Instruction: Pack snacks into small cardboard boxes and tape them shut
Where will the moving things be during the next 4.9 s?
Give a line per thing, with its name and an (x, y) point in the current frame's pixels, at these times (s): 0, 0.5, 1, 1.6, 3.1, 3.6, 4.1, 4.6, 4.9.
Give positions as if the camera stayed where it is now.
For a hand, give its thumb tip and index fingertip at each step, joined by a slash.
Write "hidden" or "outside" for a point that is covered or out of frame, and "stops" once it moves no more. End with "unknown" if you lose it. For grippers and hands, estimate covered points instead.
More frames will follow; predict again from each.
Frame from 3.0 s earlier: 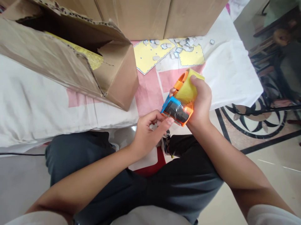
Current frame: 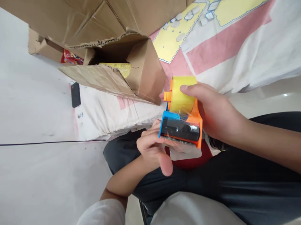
orange and blue tape dispenser with yellowish roll: (182, 112) (184, 107) (172, 102) (171, 93) outside stops
small cardboard box: (120, 72) (120, 72) (120, 72) (120, 72) (120, 72) (120, 72) (128, 78) stops
strip of clear tape: hidden hidden hidden (167, 107) (170, 98) hidden hidden hidden hidden
right hand: (177, 83)/(181, 91) (183, 80)/(170, 94) (167, 132)/(160, 105) (176, 111)/(168, 97) (189, 72)/(192, 79) unknown

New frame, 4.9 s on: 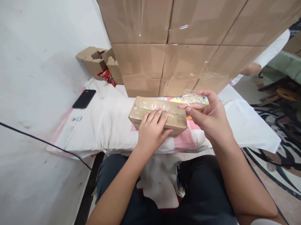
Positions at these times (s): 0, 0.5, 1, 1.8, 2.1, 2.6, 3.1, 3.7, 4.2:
strip of clear tape: (188, 100) (186, 107) (183, 111) (183, 113) (183, 112) (185, 113) (185, 113) (184, 112) (185, 110)
left hand: (170, 128)/(168, 113) (172, 128)/(168, 113) (172, 128)/(168, 113) (172, 127)/(168, 113) (177, 129)/(169, 113) (180, 127)/(170, 112) (181, 126)/(170, 112) stops
right hand: (185, 107)/(195, 96) (184, 112)/(190, 95) (180, 116)/(186, 98) (184, 115)/(186, 99) (181, 116)/(187, 99) (183, 118)/(192, 100) (182, 117)/(190, 100) (182, 116)/(190, 100) (183, 115)/(192, 97)

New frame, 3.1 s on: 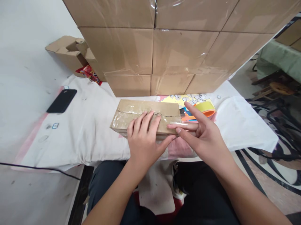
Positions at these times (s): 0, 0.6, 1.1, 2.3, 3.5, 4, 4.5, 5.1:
small cardboard box: (147, 117) (147, 118) (148, 117) (150, 120) (155, 122) (155, 120) stops
strip of clear tape: (179, 119) (177, 118) (178, 116) (183, 116) (187, 105) (180, 107) stops
left hand: (174, 134)/(161, 117) (174, 133)/(160, 117) (174, 132)/(161, 117) (179, 135)/(165, 120) (181, 137)/(167, 122) (180, 138)/(168, 121) stops
right hand: (174, 127)/(185, 102) (175, 126)/(185, 102) (176, 124)/(187, 98) (178, 125)/(187, 95) (186, 111)/(191, 86) (178, 110)/(183, 89) (178, 109)/(182, 90) (178, 109)/(182, 95)

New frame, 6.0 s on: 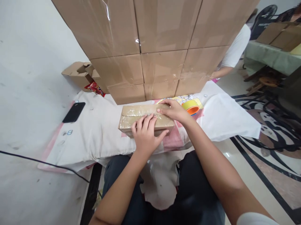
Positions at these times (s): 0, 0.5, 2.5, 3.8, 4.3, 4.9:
small cardboard box: (146, 119) (148, 121) (230, 86) stops
small cardboard box: (78, 76) (78, 76) (78, 76) (79, 72) (63, 64) (8, 88)
red snack bag: (95, 88) (95, 88) (95, 88) (95, 88) (88, 84) (70, 109)
left hand: (167, 129)/(157, 118) (167, 134)/(160, 122) (166, 157)/(165, 154) (93, 81)/(71, 80) (80, 79)/(62, 79) (54, 111)/(34, 111)
right hand: (157, 111)/(158, 107) (172, 116)/(166, 103) unknown

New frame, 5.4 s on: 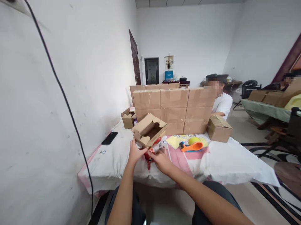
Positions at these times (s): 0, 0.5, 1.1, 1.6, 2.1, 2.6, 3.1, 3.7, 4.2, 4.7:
small cardboard box: (150, 131) (161, 132) (168, 132) (167, 137) (168, 144) (169, 147) (170, 148) (167, 148) (164, 148) (167, 147)
red snack bag: (155, 152) (159, 156) (166, 156) (161, 162) (205, 134) (203, 129) (202, 128) (181, 133) (167, 137) (161, 141)
left hand: (147, 146)/(137, 135) (156, 148)/(146, 134) (160, 148)/(153, 134) (155, 146)/(150, 134) (153, 155)/(151, 138) (154, 155)/(152, 139) (161, 151)/(161, 150) (164, 159)/(164, 154) (153, 152)/(146, 145) (152, 150)/(149, 143)
right hand: (155, 159)/(146, 152) (163, 158)/(163, 147) (169, 163)/(165, 148) (166, 169)/(166, 158) (207, 137)/(191, 131) (206, 134)/(206, 127) (192, 135)/(204, 124) (175, 140)/(185, 133) (169, 144)/(171, 136) (166, 147)/(161, 141)

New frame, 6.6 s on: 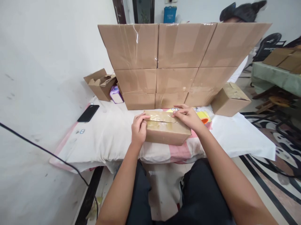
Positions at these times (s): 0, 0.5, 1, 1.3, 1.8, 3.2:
left hand: (143, 121)/(149, 117) (149, 124)/(154, 122) (151, 125)/(154, 123) (151, 125)/(155, 122) (152, 125)/(155, 122) (149, 125)/(154, 121)
right hand: (173, 113)/(171, 116) (175, 117)/(172, 118) (176, 118)/(172, 118) (180, 124)/(176, 121) (181, 133)/(177, 122) (202, 104)/(188, 105)

